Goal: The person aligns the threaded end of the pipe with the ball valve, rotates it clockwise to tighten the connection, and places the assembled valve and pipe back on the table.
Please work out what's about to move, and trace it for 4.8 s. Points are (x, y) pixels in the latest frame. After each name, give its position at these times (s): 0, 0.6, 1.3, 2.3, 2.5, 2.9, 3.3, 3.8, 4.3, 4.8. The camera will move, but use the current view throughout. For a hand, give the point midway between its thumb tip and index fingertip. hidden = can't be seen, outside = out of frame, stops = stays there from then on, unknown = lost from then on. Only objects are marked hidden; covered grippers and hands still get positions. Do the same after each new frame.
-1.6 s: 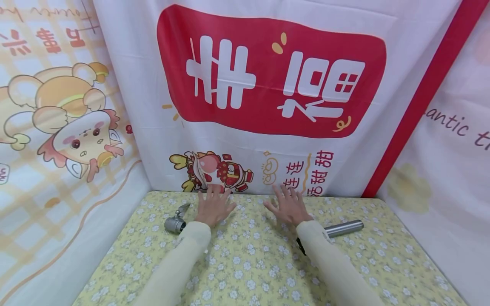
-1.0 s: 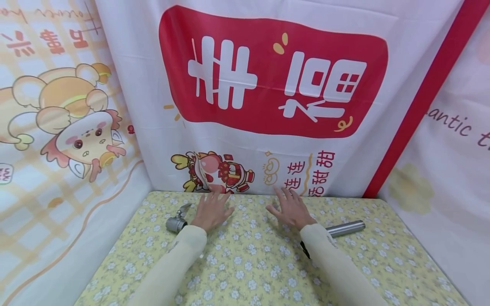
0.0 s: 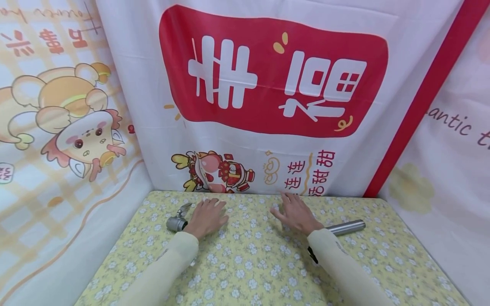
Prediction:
left hand: (223, 209) (216, 210) (206, 211) (186, 211) (185, 212) (180, 216) (178, 218) (177, 222) stops
right hand: (273, 200) (277, 204) (287, 211) (304, 222) (308, 223) (314, 227) (321, 231) stops

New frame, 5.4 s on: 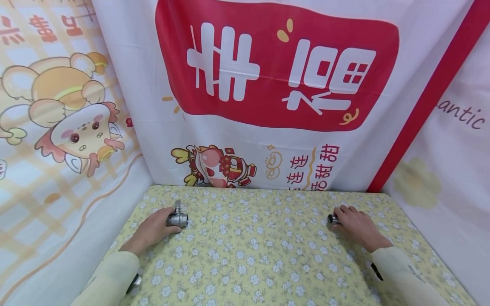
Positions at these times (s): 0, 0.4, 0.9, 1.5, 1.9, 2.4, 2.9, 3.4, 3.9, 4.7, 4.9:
steel ball valve with lever: (178, 219) (178, 219) (180, 218) (183, 216) (186, 217) (189, 218) (194, 218) (198, 220) (201, 220) (210, 225) (212, 226)
threaded steel pipe: (337, 219) (342, 211) (351, 206) (347, 205) (343, 205) (335, 205) (326, 210) (319, 215) (313, 217) (305, 225) (304, 227)
left hand: (176, 219) (177, 219) (180, 217) (183, 214) (186, 215) (188, 216) (191, 218) (196, 219) (199, 220) (207, 224) (209, 225)
right hand: (330, 223) (338, 216) (344, 209) (345, 205) (344, 204) (338, 202) (335, 205) (326, 209) (319, 214) (311, 220) (310, 222)

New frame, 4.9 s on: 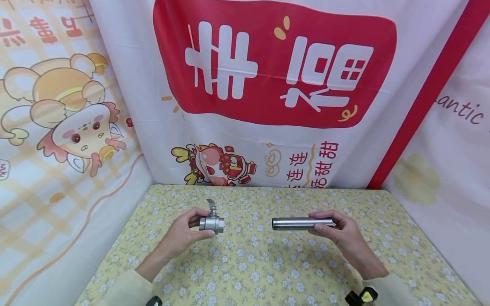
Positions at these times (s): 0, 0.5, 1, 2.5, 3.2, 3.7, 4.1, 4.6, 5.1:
steel ball valve with lever: (212, 224) (216, 226) (221, 227) (235, 227) (240, 228) stops
threaded steel pipe: (302, 224) (300, 227) (298, 227) (289, 227) (286, 228) stops
left hand: (210, 223) (214, 225) (219, 227) (233, 226) (237, 228) stops
right hand: (309, 219) (305, 221) (303, 221) (295, 223) (292, 223) (291, 224) stops

